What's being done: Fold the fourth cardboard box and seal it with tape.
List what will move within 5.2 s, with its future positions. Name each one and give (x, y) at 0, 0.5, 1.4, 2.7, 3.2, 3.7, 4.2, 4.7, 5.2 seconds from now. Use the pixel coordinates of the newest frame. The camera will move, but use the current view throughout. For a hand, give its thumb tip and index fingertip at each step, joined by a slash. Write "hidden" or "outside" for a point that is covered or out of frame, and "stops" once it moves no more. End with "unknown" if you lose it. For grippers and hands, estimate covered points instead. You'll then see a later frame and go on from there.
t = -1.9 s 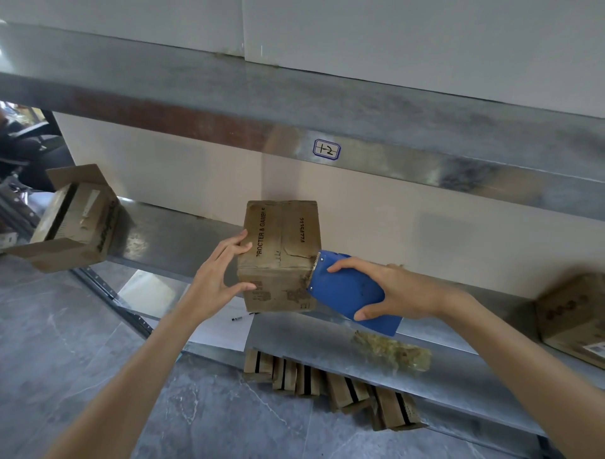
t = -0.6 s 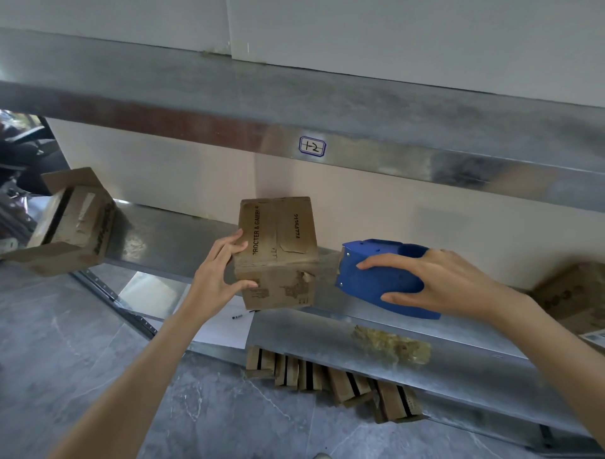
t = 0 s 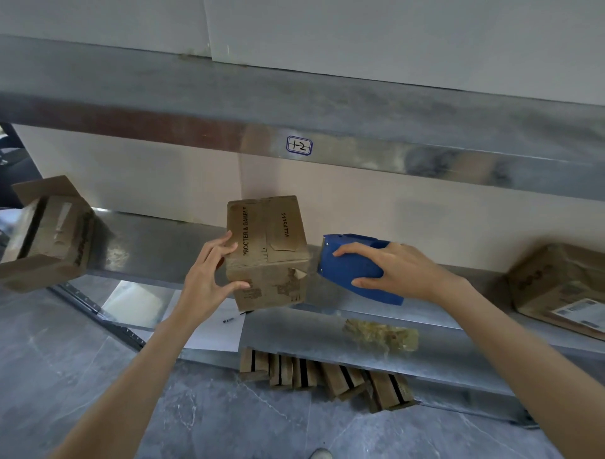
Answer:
blue tape dispenser: (360, 268) (342, 254) (327, 256) (297, 258) stops
left hand: (250, 285)/(238, 247) (253, 283)/(240, 247) (253, 283)/(239, 244) (249, 260)/(241, 249) (235, 255)/(240, 249) stops
right hand: (352, 275)/(336, 249) (331, 274)/(323, 246) (325, 271)/(334, 235) (281, 257)/(293, 243) (298, 246)/(295, 236) (314, 268)/(296, 234) (316, 250)/(300, 234) (304, 250)/(299, 233) (314, 256)/(299, 235)

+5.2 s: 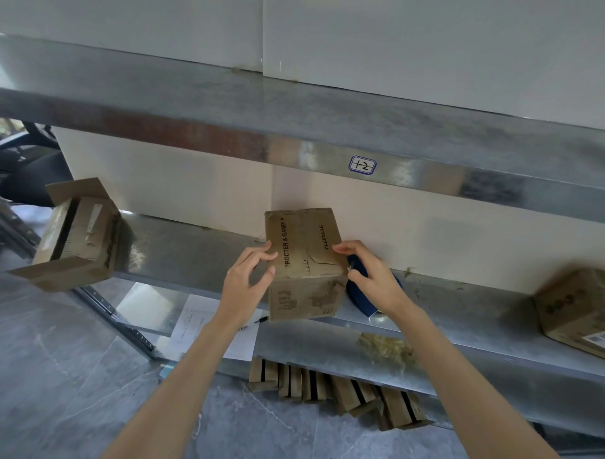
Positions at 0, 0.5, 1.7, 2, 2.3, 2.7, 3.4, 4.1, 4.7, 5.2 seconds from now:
brown Procter & Gamble cardboard box: (305, 263) (305, 263) (304, 262) (286, 262) (283, 260) stops
left hand: (274, 267)/(278, 259) (266, 272)/(278, 258) (289, 279)/(279, 256) (255, 271)/(252, 246) (239, 254)/(236, 239) (264, 260)/(235, 230) (269, 251)/(239, 221) (257, 243)/(257, 232) (266, 236)/(243, 212) (265, 239)/(242, 211)
right hand: (350, 271)/(336, 249) (353, 266)/(338, 251) (339, 262)/(335, 247) (310, 283)/(309, 252) (281, 290)/(286, 260) (285, 283)/(290, 254) (310, 254)/(322, 238) (296, 244)/(296, 233) (293, 236)/(311, 212) (318, 264)/(315, 234)

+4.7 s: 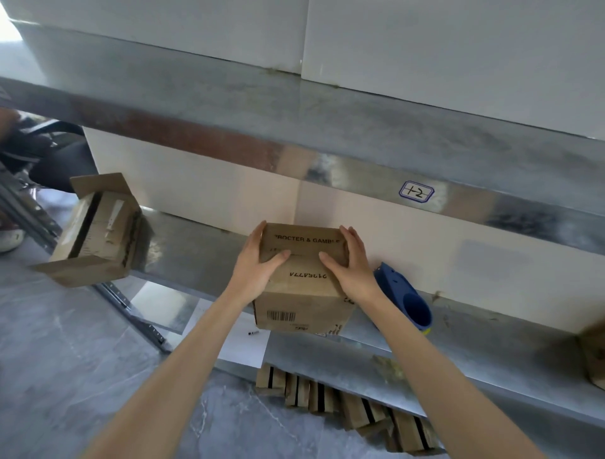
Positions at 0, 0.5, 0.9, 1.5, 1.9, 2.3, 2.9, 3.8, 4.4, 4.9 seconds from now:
blue tape dispenser: (405, 299) (405, 299) (405, 299) (405, 299) (405, 299) (405, 299) (395, 302) (405, 301) (410, 297) (379, 331)
left hand: (289, 250)/(266, 221) (288, 253)/(265, 220) (277, 253)/(265, 228) (283, 305)/(271, 249) (272, 292)/(262, 255) (265, 269)/(262, 247) (270, 268)/(266, 243) (271, 271)/(270, 244) (308, 277)/(318, 259) (319, 278)/(345, 264)
right hand: (319, 252)/(339, 225) (344, 287)/(342, 251) (347, 310)/(343, 256) (343, 313)/(342, 272) (339, 317)/(335, 284) (325, 311)/(327, 281) (378, 305)/(390, 275) (398, 306)/(400, 270) (393, 297)/(397, 261) (369, 337)/(352, 299)

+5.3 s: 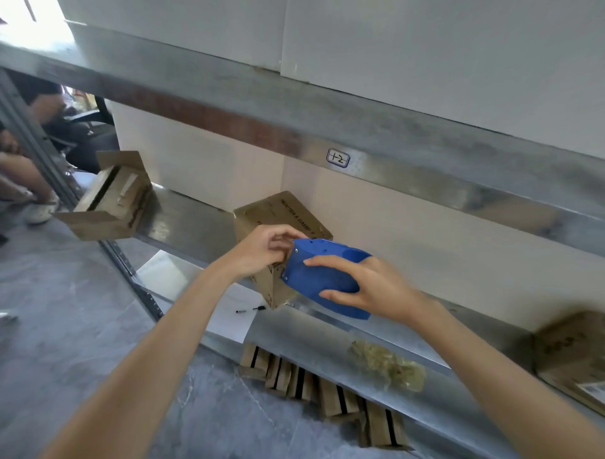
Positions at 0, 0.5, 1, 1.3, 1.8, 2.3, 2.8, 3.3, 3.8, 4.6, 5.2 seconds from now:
blue tape dispenser: (328, 275) (326, 271) (354, 288) (349, 290) (348, 287) (347, 285) (345, 292) (342, 291) (339, 290) (337, 288) (330, 282)
left hand: (283, 256)/(304, 243) (277, 245)/(290, 235) (247, 261)/(255, 252) (251, 251)/(260, 243) (254, 256)/(261, 247) (255, 258)/(259, 248) (250, 262)/(266, 247) (260, 267)/(269, 249) (257, 256)/(263, 249) (259, 261)/(264, 251) (273, 281)/(265, 245)
right hand: (322, 289)/(308, 256) (318, 281)/(302, 254) (345, 294)/(330, 268) (342, 308)/(327, 271) (340, 301)/(328, 265) (339, 301)/(328, 263) (334, 301)/(325, 268) (333, 300)/(323, 267) (331, 302)/(322, 267) (331, 300)/(322, 264) (322, 297)/(308, 262)

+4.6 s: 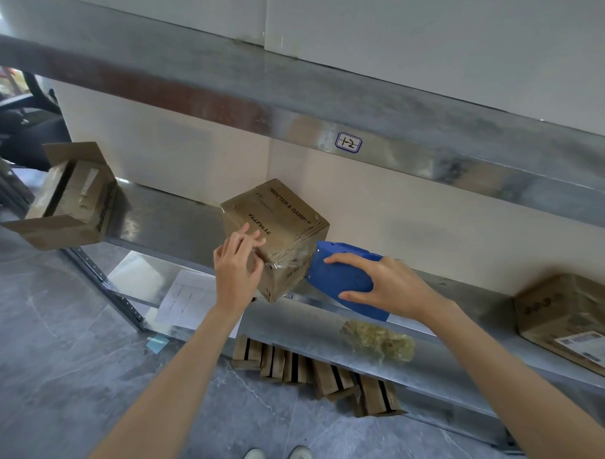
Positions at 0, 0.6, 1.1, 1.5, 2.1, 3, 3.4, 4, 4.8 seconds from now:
blue tape dispenser: (348, 278) (342, 274) (323, 272) (337, 271) (370, 273) (363, 274) (367, 272) (380, 271) (358, 255)
left hand: (256, 256)/(260, 245) (273, 276)/(262, 239) (252, 273)/(253, 237) (252, 273)/(253, 237) (252, 274)/(253, 237) (261, 272)/(252, 235) (269, 271)/(260, 231) (261, 270)/(257, 232) (267, 271)/(258, 232)
right hand: (339, 291)/(327, 255) (332, 289)/(314, 254) (314, 283)/(293, 254) (333, 282)/(312, 256) (363, 287)/(342, 260) (353, 291)/(337, 256) (354, 291)/(338, 252) (369, 283)/(351, 253) (336, 266)/(327, 236)

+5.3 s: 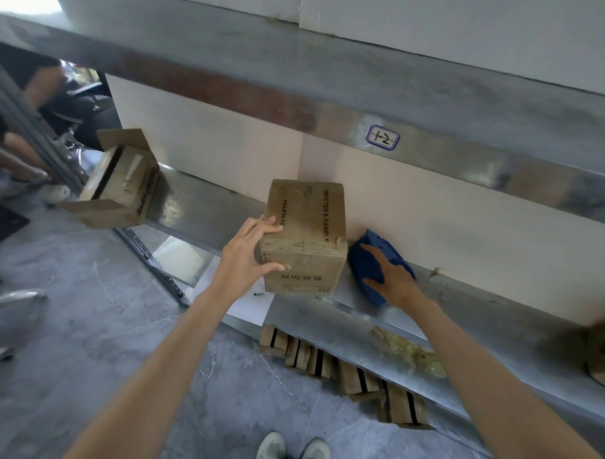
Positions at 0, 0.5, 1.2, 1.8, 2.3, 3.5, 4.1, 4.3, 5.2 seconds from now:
left hand: (288, 270)/(281, 228) (290, 271)/(282, 227) (285, 254)/(282, 226) (265, 239)/(279, 226) (264, 238)/(279, 226) (289, 255)/(278, 226) (288, 255)/(278, 227) (281, 255)/(277, 223) (253, 238)/(253, 218)
right hand: (366, 280)/(364, 244) (372, 250)/(377, 224) (324, 255)/(328, 220) (334, 240)/(331, 213) (347, 237)/(332, 214) (314, 256)/(324, 220) (317, 255)/(323, 223) (324, 256)/(323, 223) (294, 274)/(295, 241)

